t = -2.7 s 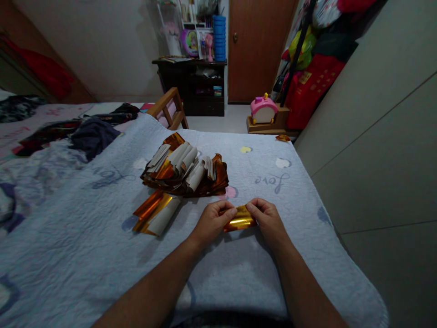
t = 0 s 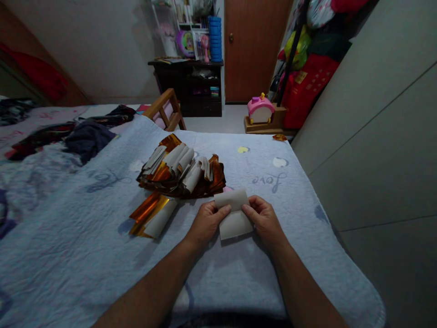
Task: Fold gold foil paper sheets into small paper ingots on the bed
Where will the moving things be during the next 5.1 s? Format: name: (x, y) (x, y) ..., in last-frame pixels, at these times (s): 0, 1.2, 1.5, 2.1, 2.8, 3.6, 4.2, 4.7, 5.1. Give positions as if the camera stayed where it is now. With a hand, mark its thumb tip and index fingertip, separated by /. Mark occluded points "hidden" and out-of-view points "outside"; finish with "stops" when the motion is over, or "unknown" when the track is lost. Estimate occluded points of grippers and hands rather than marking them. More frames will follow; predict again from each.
left hand: (234, 207)/(235, 205) (237, 212)/(236, 207) (234, 210)/(233, 206) (233, 208)/(232, 204) (231, 211)/(225, 197) stops
right hand: (241, 206)/(244, 208) (235, 213)/(232, 209) (243, 209)/(246, 213) (247, 204)/(246, 207) (242, 207)/(242, 205) (244, 205)/(244, 199) (245, 205)/(246, 209) (245, 205)/(246, 201) (243, 206)/(244, 209)

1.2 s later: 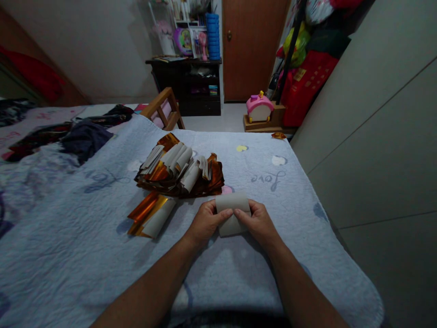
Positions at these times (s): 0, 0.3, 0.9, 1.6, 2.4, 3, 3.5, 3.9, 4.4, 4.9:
left hand: (235, 211)/(234, 206) (233, 209)/(232, 204) (231, 207)/(231, 203) (229, 210)/(224, 196) (230, 210)/(223, 194) (228, 206)/(222, 194) (230, 206)/(222, 194) (230, 206)/(222, 193) (230, 206)/(222, 200) (231, 207)/(231, 201)
right hand: (234, 212)/(231, 208) (241, 207)/(245, 211) (246, 202)/(245, 205) (240, 205)/(241, 204) (243, 204)/(243, 198) (243, 203)/(244, 208) (244, 204)/(245, 200) (241, 205)/(242, 207) (244, 203)/(245, 206) (241, 206)/(242, 208)

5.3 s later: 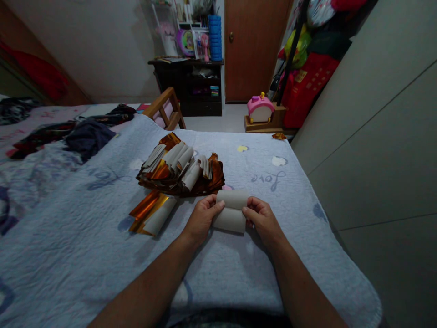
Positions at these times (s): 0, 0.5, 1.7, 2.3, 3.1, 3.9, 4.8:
gold foil paper sheet with grey back: (231, 210) (233, 216) (232, 215) (232, 223) (225, 221) stops
left hand: (227, 202)/(227, 200) (231, 205)/(229, 203) (230, 205)/(225, 202) (232, 212)/(226, 208) (222, 208)/(225, 201) (221, 204)/(225, 202) (226, 203)/(225, 198)
right hand: (240, 209)/(240, 208) (238, 210)/(236, 205) (235, 212)/(234, 208) (237, 210)/(237, 206) (234, 217)/(228, 218) (232, 222)/(226, 218) (238, 209)/(239, 198)

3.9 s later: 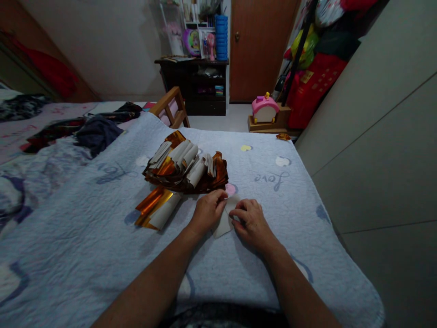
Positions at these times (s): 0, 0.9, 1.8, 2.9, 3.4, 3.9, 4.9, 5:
gold foil paper sheet with grey back: (227, 217) (230, 218) (229, 223) (229, 224) (236, 205) (240, 195) (234, 194) (235, 194)
left hand: (224, 202)/(228, 200) (229, 201)/(228, 196) (230, 206)/(232, 201) (235, 206)/(232, 200) (227, 195)/(234, 193) (245, 215)/(240, 196) (234, 205)/(234, 198) (234, 203)/(234, 197)
right hand: (235, 220)/(229, 215) (241, 207)/(242, 197) (241, 211)/(237, 211) (235, 213)/(233, 207) (243, 202)/(245, 204) (244, 201)/(246, 202) (241, 205)/(242, 203) (241, 205)/(242, 203)

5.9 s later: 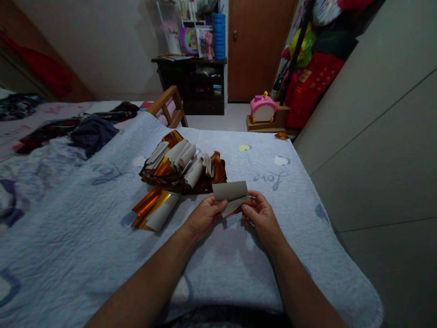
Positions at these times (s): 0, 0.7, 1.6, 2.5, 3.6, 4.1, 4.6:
gold foil paper sheet with grey back: (232, 198) (236, 201) (237, 205) (237, 202) (229, 203) (230, 211) (230, 209)
left hand: (232, 202)/(235, 194) (233, 206)/(233, 201) (233, 205)/(231, 200) (230, 205)/(231, 197) (226, 206)/(227, 204) (223, 211)/(227, 204) (223, 208)/(226, 197)
right hand: (241, 205)/(244, 195) (244, 204)/(245, 201) (244, 202)/(246, 201) (243, 202)/(243, 203) (244, 219)/(234, 206) (234, 229)/(227, 225) (235, 228)/(228, 226)

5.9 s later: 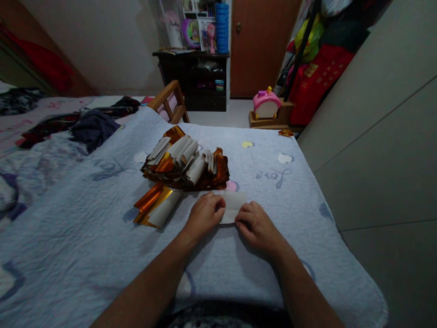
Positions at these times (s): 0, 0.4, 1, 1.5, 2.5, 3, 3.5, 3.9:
left hand: (221, 208)/(224, 210) (227, 217)/(229, 214) (224, 215)/(224, 218) (224, 213)/(224, 216) (220, 211)/(220, 213) (220, 211)/(222, 214) (224, 214)/(222, 215) (223, 214)/(222, 214)
right hand: (238, 223)/(236, 228) (238, 218)/(234, 223) (243, 214)/(241, 216) (243, 212)/(241, 215) (244, 211)/(244, 211) (244, 211)/(242, 215) (233, 213)/(241, 214) (231, 213)/(240, 213)

